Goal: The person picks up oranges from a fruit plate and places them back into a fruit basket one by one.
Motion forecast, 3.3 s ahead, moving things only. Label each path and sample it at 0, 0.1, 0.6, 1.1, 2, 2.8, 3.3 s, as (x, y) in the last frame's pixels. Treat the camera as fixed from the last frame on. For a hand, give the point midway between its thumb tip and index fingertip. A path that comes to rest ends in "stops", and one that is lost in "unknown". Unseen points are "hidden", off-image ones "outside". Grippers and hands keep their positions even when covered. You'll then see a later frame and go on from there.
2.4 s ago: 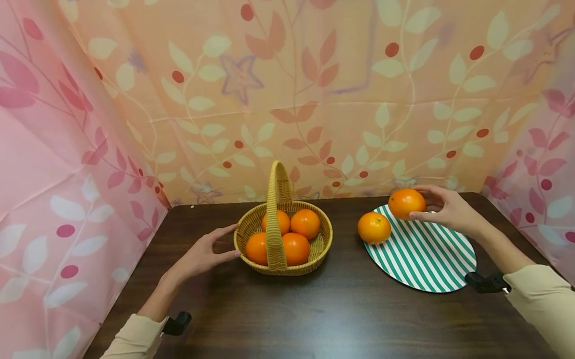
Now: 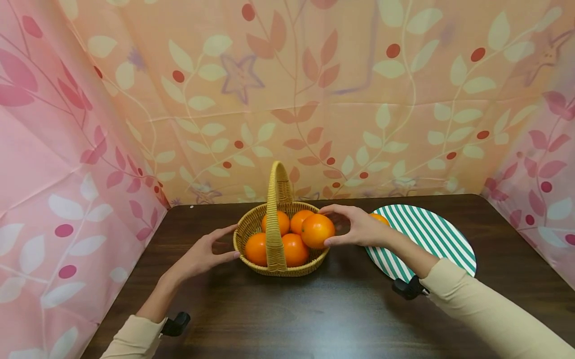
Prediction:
yellowish round orange: (379, 220) (379, 220) (379, 220) (379, 220) (375, 229) (366, 214) (343, 198)
right hand: (320, 230) (322, 229) (355, 221) (383, 220) (378, 226) (368, 215) (345, 201)

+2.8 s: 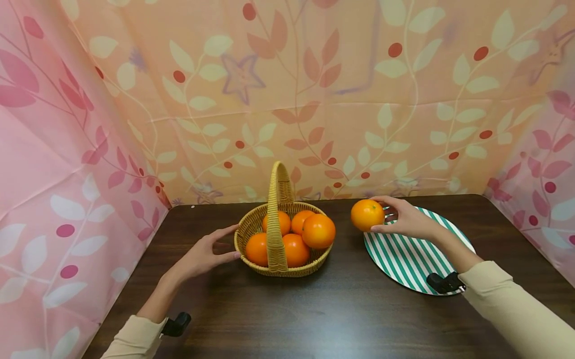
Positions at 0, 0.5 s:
yellowish round orange: (367, 215) (344, 199)
right hand: (369, 216) (346, 201)

